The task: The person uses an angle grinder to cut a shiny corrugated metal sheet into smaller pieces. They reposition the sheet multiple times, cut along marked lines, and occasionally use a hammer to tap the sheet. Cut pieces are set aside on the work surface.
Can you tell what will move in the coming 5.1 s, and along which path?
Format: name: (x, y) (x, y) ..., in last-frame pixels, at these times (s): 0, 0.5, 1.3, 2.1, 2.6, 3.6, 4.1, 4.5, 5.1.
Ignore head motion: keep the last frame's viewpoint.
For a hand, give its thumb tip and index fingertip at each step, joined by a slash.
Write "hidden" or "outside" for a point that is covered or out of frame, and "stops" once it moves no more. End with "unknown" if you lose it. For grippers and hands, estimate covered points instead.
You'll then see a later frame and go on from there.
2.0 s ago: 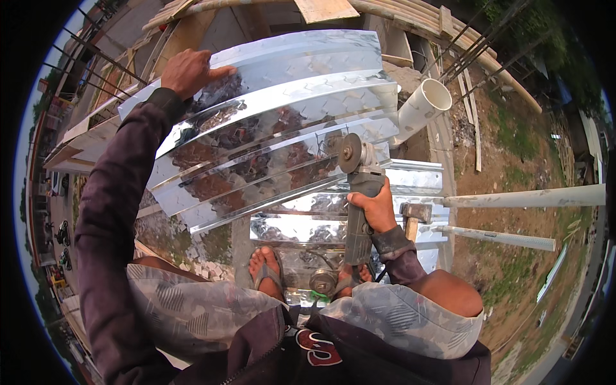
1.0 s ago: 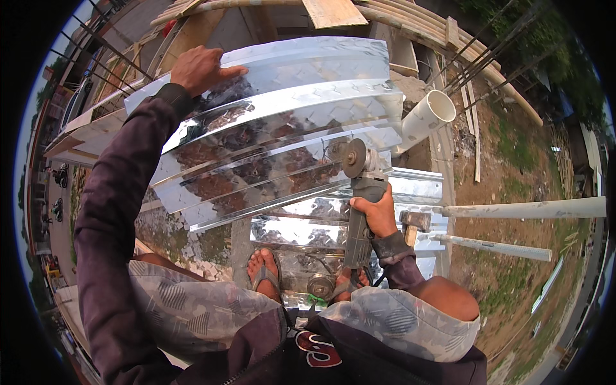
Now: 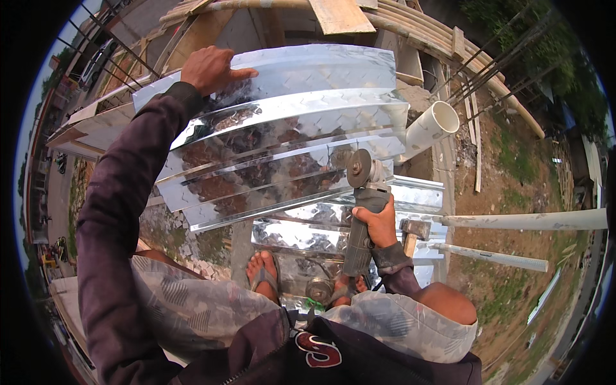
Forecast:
corrugated metal sheet with star-shaped cuts: (279, 137) (280, 133) (279, 133) (278, 135) (253, 149) (265, 179) (265, 178) (274, 175) (279, 174)
angle grinder: (367, 206) (380, 211) (362, 208) (364, 208) (393, 215) (380, 227) (377, 227) (375, 230) (379, 233)
left hand: (254, 75)/(221, 69) (249, 74)/(216, 69) (246, 74)/(217, 69) (249, 78)/(215, 71) (198, 96)/(173, 100) (204, 155)/(197, 164) (207, 151)/(199, 163) (213, 147)/(206, 158) (223, 148)/(215, 149)
right hand: (356, 210)/(373, 191) (373, 209)/(389, 193) (351, 205)/(373, 184) (353, 207)/(374, 186) (386, 216)/(397, 198) (378, 224)/(385, 212) (372, 224)/(380, 213) (372, 227)/(380, 215) (376, 232)/(382, 221)

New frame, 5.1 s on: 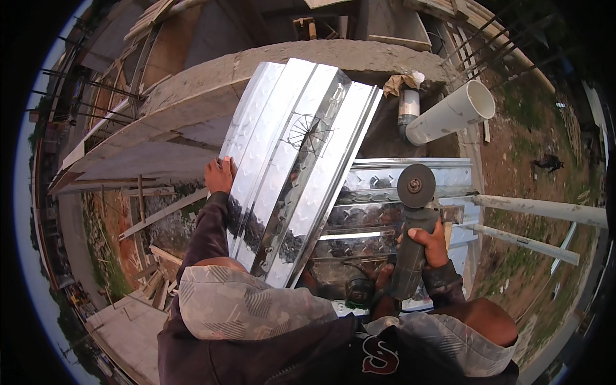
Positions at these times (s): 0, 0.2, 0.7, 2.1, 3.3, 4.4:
corrugated metal sheet with star-shaped cuts: (293, 170) (290, 169) (298, 154) (214, 110) (235, 0) (170, 11)
angle grinder: (416, 229) (415, 230) (417, 238) (433, 230) (457, 215) (365, 139)
left hand: (226, 157)/(217, 160) (235, 142)/(231, 136) (296, 85)/(297, 67) outside unknown
right hand: (413, 230)/(417, 214) (412, 233)/(416, 216) (413, 243)/(421, 220) (434, 234)/(435, 214) (454, 227)/(460, 186) (350, 170)/(350, 83)

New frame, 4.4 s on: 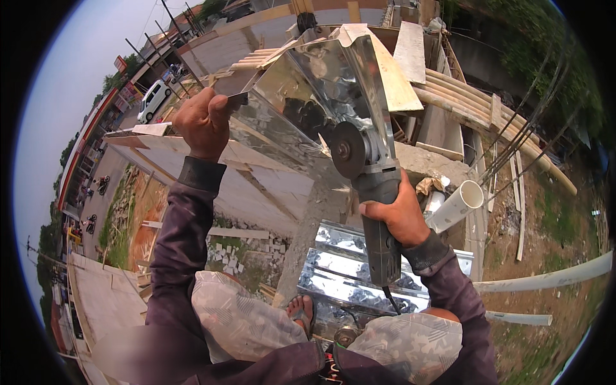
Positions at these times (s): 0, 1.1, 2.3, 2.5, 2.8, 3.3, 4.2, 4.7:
corrugated metal sheet with star-shaped cuts: (313, 108) (309, 110) (315, 119) (315, 119) (314, 120) (317, 123) (289, 113) (305, 109)
angle grinder: (376, 197) (378, 195) (380, 194) (380, 194) (381, 193) (393, 202) (413, 217) (422, 217)
left hand: (225, 93)/(210, 114) (232, 99)/(212, 120) (244, 100)/(219, 118) (246, 101)/(220, 117) (249, 100)/(222, 117) (253, 100)/(224, 116) (209, 103)/(199, 109) (230, 113)/(226, 103)

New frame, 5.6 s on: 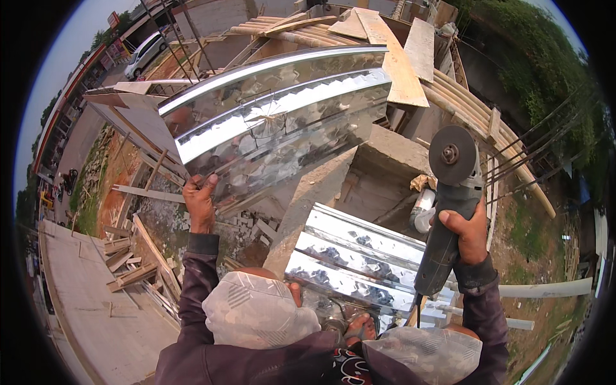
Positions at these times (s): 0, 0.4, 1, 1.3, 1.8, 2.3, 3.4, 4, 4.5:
corrugated metal sheet with star-shaped cuts: (279, 120) (292, 158) (281, 168) (292, 180) (299, 189) stops
angle grinder: (452, 209) (436, 215) (440, 218) (405, 223) (356, 241) (345, 239) (341, 239) stops
left hand: (211, 177)/(208, 176) (232, 218)/(227, 213) (209, 224)/(200, 208) (222, 234)/(216, 220) (231, 241)/(227, 235) (234, 247)/(227, 242) (234, 251)/(229, 243) stops
right hand: (445, 214)/(457, 187) (432, 219)/(440, 196) (435, 225)/(441, 202) (395, 234)/(405, 201) (342, 252)/(354, 214) (332, 252)/(346, 214) (328, 252)/(344, 210) stops

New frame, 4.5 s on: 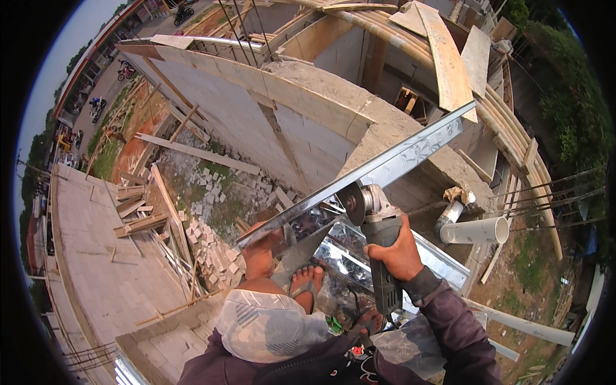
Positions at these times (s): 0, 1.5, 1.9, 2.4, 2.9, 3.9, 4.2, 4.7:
corrugated metal sheet with star-shaped cuts: (345, 183) (341, 155) (374, 135) (403, 153) (377, 181) (380, 176) (388, 162) (407, 178)
angle grinder: (380, 239) (471, 228) (515, 254) (523, 271) (498, 262) (441, 265) (440, 263) (418, 253)
left hand: (276, 230)/(270, 221) (261, 196)/(251, 181) (266, 130)/(264, 117) (353, 176)/(357, 168) (328, 229)/(344, 223) (341, 130)/(347, 115) (355, 113)/(361, 96) (377, 137)/(390, 127)
right hand: (367, 249)/(388, 210) (465, 232)/(481, 205) (513, 253)/(525, 237) (521, 271)/(530, 257) (495, 262)/(506, 247) (434, 268)/(447, 251) (434, 265)/(447, 246) (410, 256)/(422, 232)

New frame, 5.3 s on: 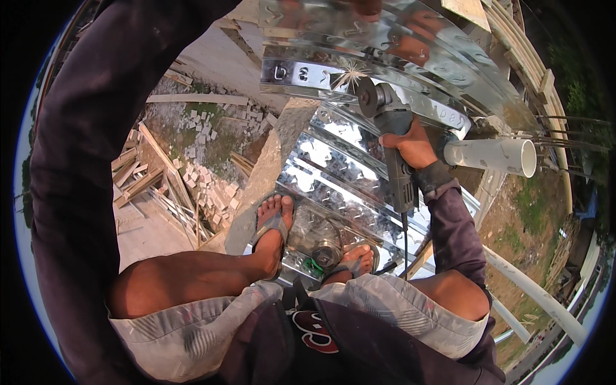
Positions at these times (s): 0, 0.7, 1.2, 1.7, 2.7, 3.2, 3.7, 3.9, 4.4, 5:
corrugated metal sheet with star-shaped cuts: (380, 60) (370, 56) (371, 54) (375, 55) (381, 47) (355, 41) (359, 45) (350, 62) (346, 74) (359, 83)
angle grinder: (394, 135) (392, 133) (393, 134) (391, 133) (416, 172) (417, 173) (413, 168) (412, 172) (444, 210) (446, 211)
left hand: (367, 2)/(383, 6) outside/(390, 5) outside/(406, 2) outside/(403, 1) outside outside (291, 9)/outside (281, 26)/(271, 18) (257, 71)/(257, 68) (310, 113)/(309, 101)
right hand: (381, 139)/(398, 114) (380, 140)/(395, 115) (381, 138)/(394, 116) (377, 138)/(394, 113) (410, 171)/(420, 152) (412, 174)/(422, 151) (406, 167)/(419, 148) (407, 172)/(417, 154) (444, 208)/(447, 195) (444, 211)/(450, 198)

